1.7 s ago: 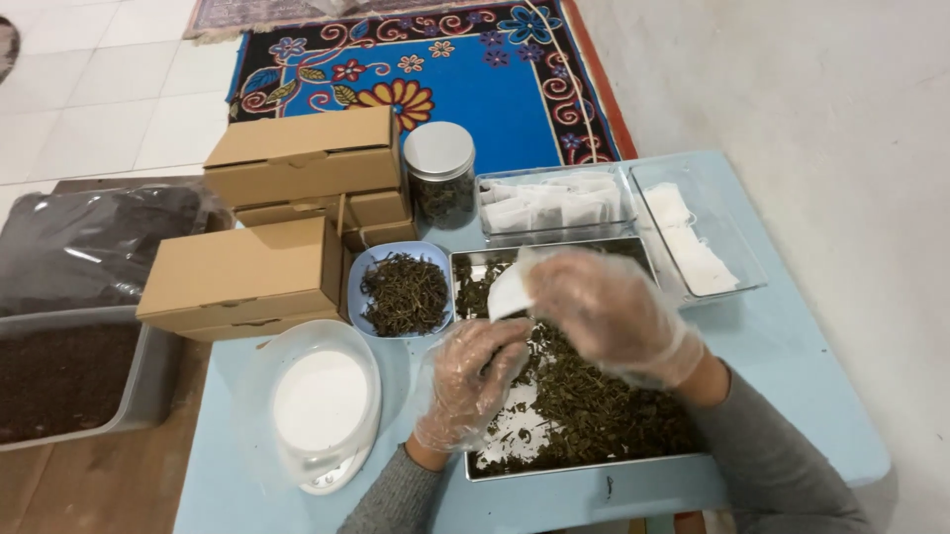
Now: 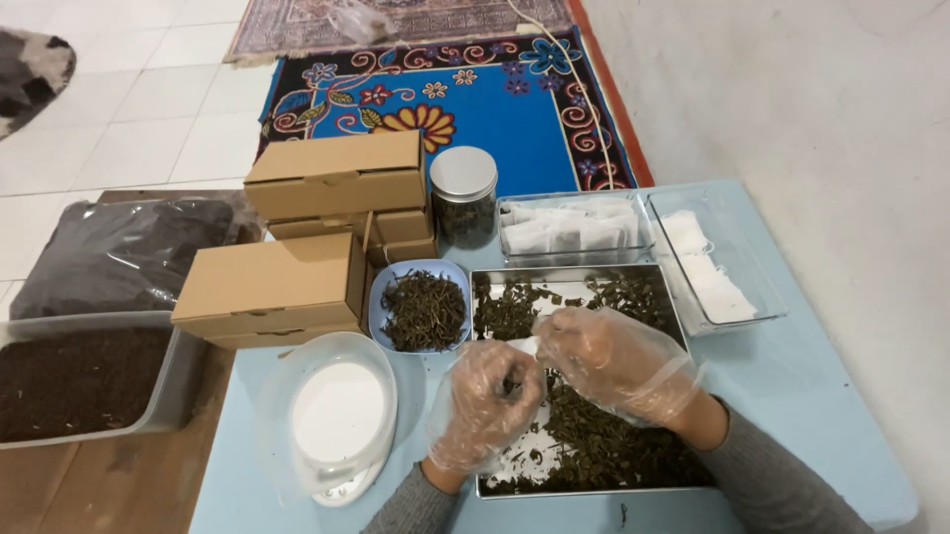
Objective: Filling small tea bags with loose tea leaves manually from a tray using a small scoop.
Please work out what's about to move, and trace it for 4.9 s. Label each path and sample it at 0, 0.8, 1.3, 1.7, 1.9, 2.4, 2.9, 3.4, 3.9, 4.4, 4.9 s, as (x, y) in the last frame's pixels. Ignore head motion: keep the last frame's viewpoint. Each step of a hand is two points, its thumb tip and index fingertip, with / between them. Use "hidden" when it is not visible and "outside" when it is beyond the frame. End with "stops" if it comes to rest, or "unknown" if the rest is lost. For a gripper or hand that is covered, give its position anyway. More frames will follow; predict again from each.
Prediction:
left hand: (524, 360)/(529, 379) (543, 358)/(541, 350) (524, 349)/(517, 346) stops
right hand: (595, 350)/(546, 331) (559, 340)/(555, 342) (617, 365)/(621, 338) (604, 302)/(602, 315) (605, 303)/(604, 310) (600, 324)/(615, 332) (634, 372)/(634, 353) (592, 338)/(584, 333) (598, 338)/(588, 328) (622, 380)/(625, 372) (590, 360)/(583, 358)

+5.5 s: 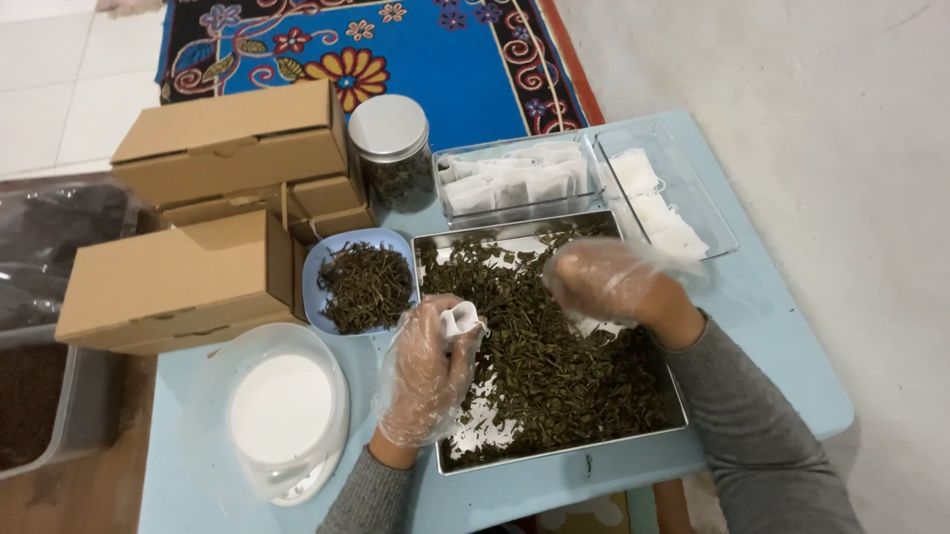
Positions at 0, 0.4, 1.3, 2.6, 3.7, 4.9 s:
small white tea bag: (459, 320) (459, 319) (470, 325) (468, 329) (489, 344) (445, 274)
left hand: (473, 322)/(462, 318) (473, 322)/(464, 320) (479, 325)/(473, 323) (484, 332)/(475, 319) (479, 332)/(486, 329) (470, 284)/(445, 264)
right hand: (568, 306)/(561, 304) (552, 310)/(547, 297) (532, 283)/(531, 284) (489, 344)/(488, 330) (497, 339)/(505, 343) (567, 258)/(574, 240)

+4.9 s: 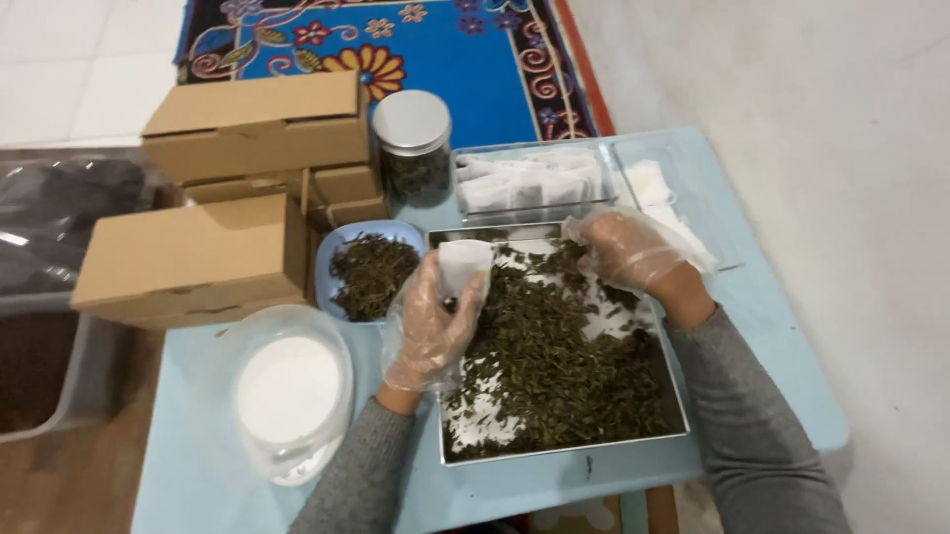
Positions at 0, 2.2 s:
left hand: (487, 278)/(464, 257) (479, 296)/(461, 273)
right hand: (579, 261)/(586, 244) (518, 317)/(515, 312)

